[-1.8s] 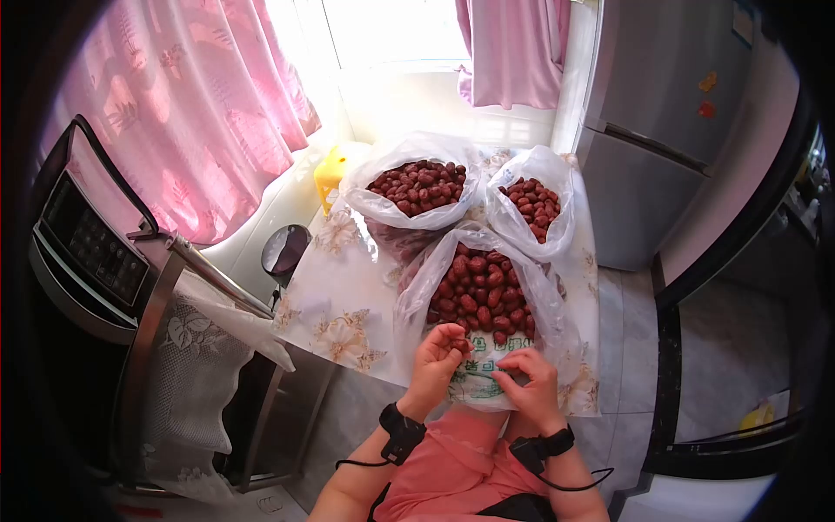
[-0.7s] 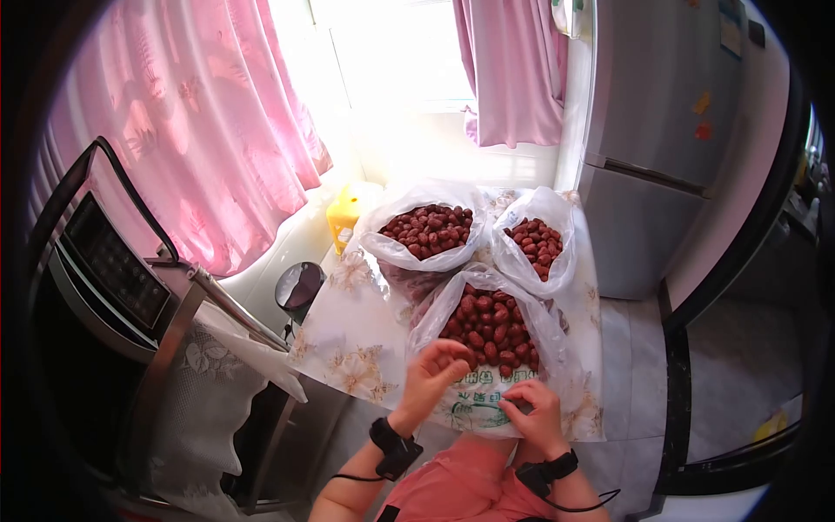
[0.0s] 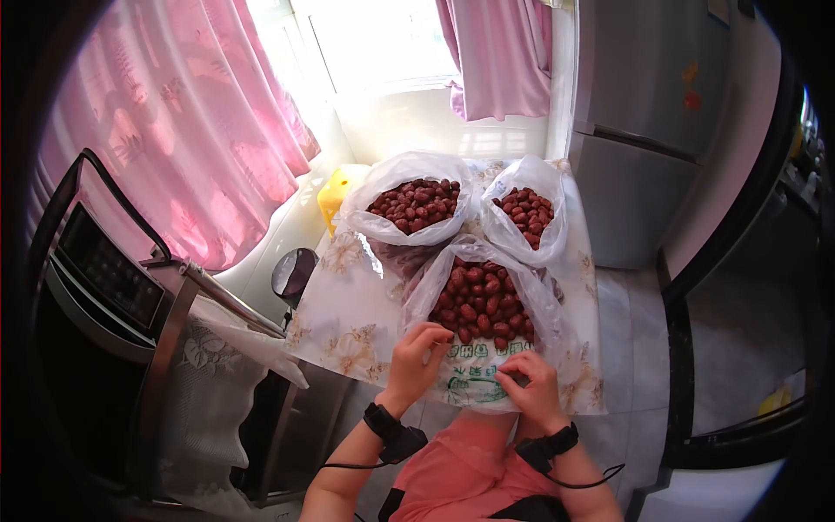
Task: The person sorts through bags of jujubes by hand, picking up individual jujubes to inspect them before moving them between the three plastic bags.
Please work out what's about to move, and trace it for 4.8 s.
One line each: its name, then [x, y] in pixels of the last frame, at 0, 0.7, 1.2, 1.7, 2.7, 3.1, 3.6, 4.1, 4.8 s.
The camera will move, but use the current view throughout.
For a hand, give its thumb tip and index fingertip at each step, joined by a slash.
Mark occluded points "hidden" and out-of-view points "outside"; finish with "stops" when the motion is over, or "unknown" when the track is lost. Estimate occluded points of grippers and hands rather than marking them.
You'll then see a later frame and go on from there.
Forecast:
dark red jujube: hidden [495, 362] [492, 370] [497, 367] [507, 363] [508, 363] [508, 363] [515, 369] [543, 268]
left hand: [446, 345]/[446, 328] [490, 369]/[491, 355] [485, 371]/[490, 364] [489, 375]/[494, 359] [471, 394]/[465, 376] [471, 396]/[465, 393] [468, 398]/[466, 395] [484, 355]/[476, 355] [486, 358]/[477, 360]
right hand: [499, 377]/[503, 370] [500, 376]/[505, 362] [498, 379]/[502, 364] [498, 375]/[498, 358] [504, 373]/[512, 359] [503, 374]/[512, 359] [504, 373]/[513, 360] [512, 378]/[519, 367] [541, 280]/[547, 265]

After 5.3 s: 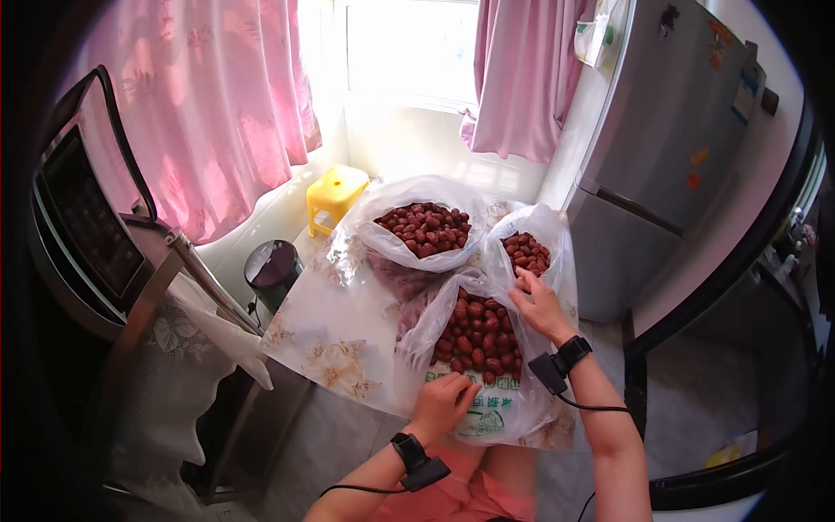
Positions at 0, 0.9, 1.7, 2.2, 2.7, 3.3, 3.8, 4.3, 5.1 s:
dark red jujube: hidden [462, 369] [459, 378] [459, 380] [465, 386] [463, 381] [428, 278] hidden hidden
large white plastic bag of jujubes: [420, 235] [420, 235] [420, 235] [420, 235] [420, 235] [420, 235] [420, 235] [419, 235] [403, 248]
left hand: [478, 388]/[469, 389] [460, 378]/[465, 361] [456, 383]/[463, 372] [457, 385]/[462, 377] [471, 393]/[466, 382] [465, 389]/[471, 374] [425, 287]/[425, 268] [409, 277]/[408, 280] [383, 285]/[381, 277]
right hand: [509, 291]/[518, 268] [504, 385]/[501, 380] stops

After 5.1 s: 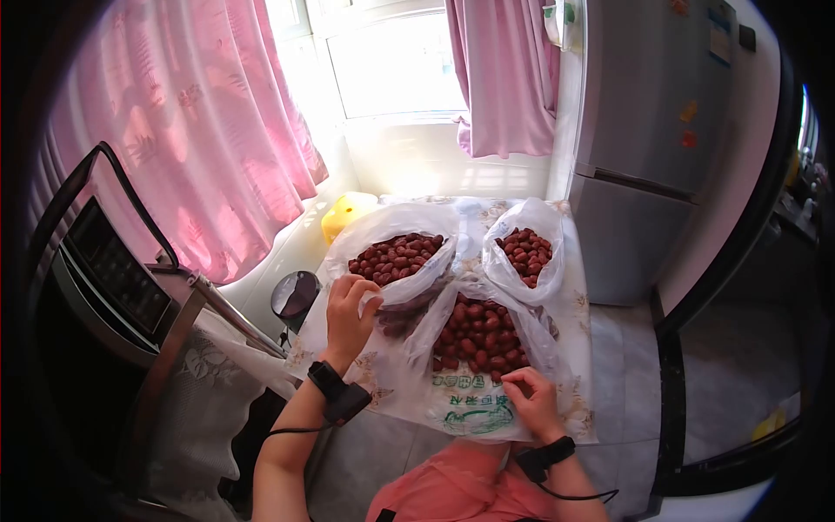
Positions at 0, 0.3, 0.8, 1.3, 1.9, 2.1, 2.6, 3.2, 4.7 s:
left hand: [377, 298]/[375, 291] [455, 369]/[454, 361] [474, 375]/[478, 339] [493, 387]/[496, 352] [463, 382]/[459, 362] [469, 387]/[466, 366] [472, 392]/[473, 375] [472, 390]/[472, 374] [468, 384]/[465, 375]
right hand: [505, 384]/[504, 380] [505, 384]/[504, 380] [503, 385]/[505, 363] [503, 385]/[503, 374] [499, 391]/[505, 381] [494, 395]/[500, 377] [499, 388]/[503, 377] [501, 383]/[501, 373] [494, 391]/[501, 381]

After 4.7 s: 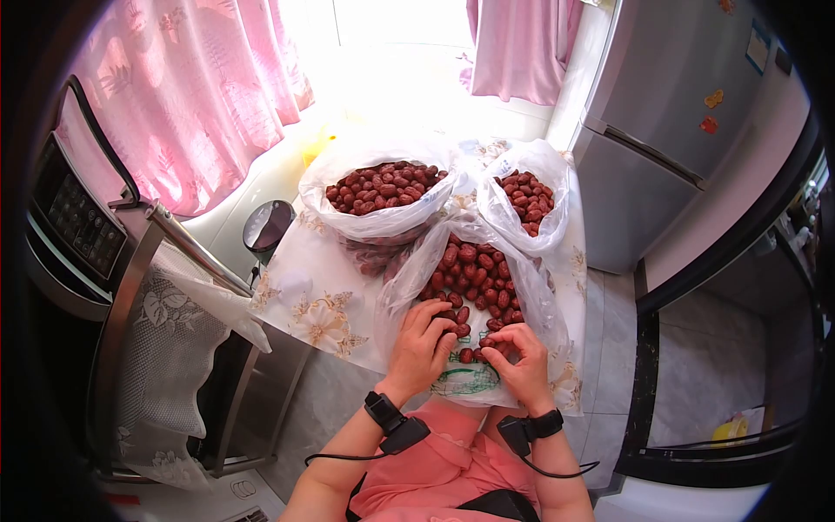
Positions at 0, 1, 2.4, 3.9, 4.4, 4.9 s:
dark red jujube: [461, 330] [449, 331] [365, 229] hidden hidden hidden
left hand: [455, 338]/[452, 328] [447, 341]/[438, 326] [363, 240]/[361, 227] [475, 357]/[484, 340] stops

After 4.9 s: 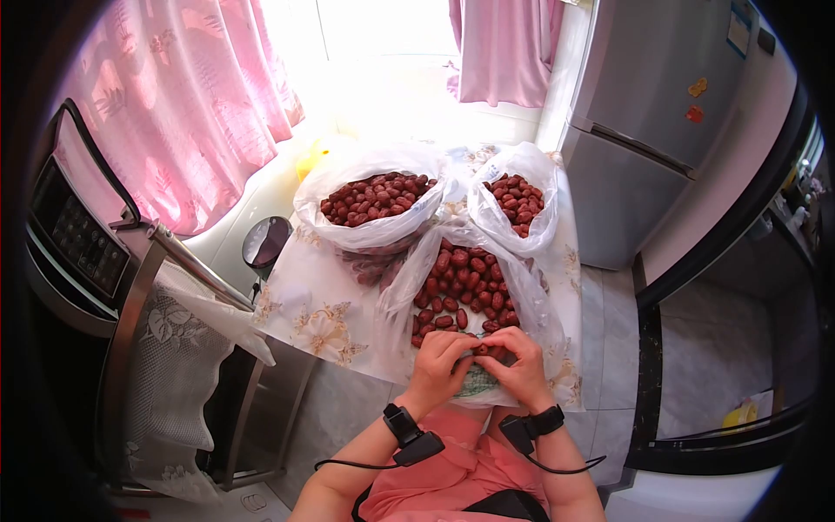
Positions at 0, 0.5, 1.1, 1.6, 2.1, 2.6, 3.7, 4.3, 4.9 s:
dark red jujube: [480, 350] [479, 347] [477, 346] [482, 347] [518, 331] hidden hidden hidden hidden
right hand: [478, 358]/[484, 342] [480, 358]/[481, 338] [480, 357]/[483, 338] [481, 357]/[487, 341] [511, 343]/[523, 325] [525, 237]/[532, 218] [488, 366]/[492, 350] stops

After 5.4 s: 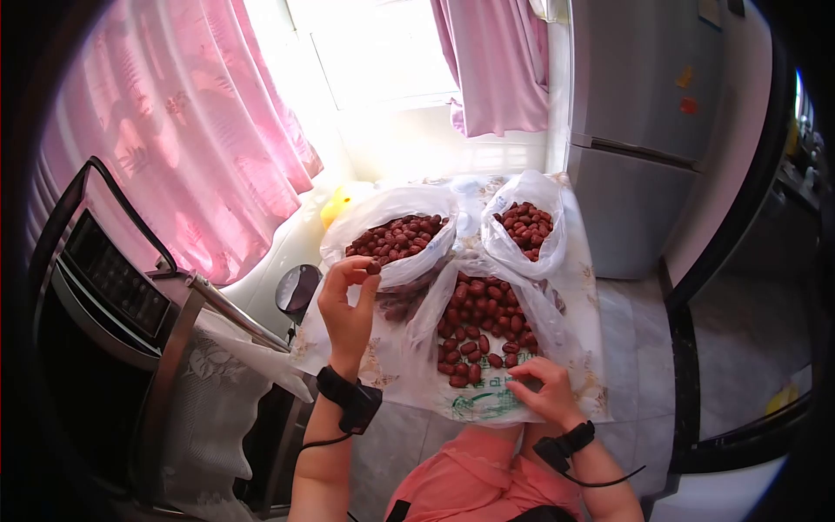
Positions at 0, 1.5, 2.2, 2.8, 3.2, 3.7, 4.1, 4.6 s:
left hand: [376, 276]/[368, 263] [421, 351]/[403, 321] [410, 334]/[400, 306] [472, 354]/[482, 319] [471, 378]/[480, 341] [479, 387]/[483, 361] [478, 389]/[477, 366] [475, 385]/[480, 367]
right hand: [510, 384]/[513, 374] [538, 287]/[542, 284] [512, 313]/[513, 289] [525, 339]/[528, 292] [537, 310]/[542, 287] [523, 369]/[527, 363] [513, 370]/[516, 364] [514, 370]/[518, 364]

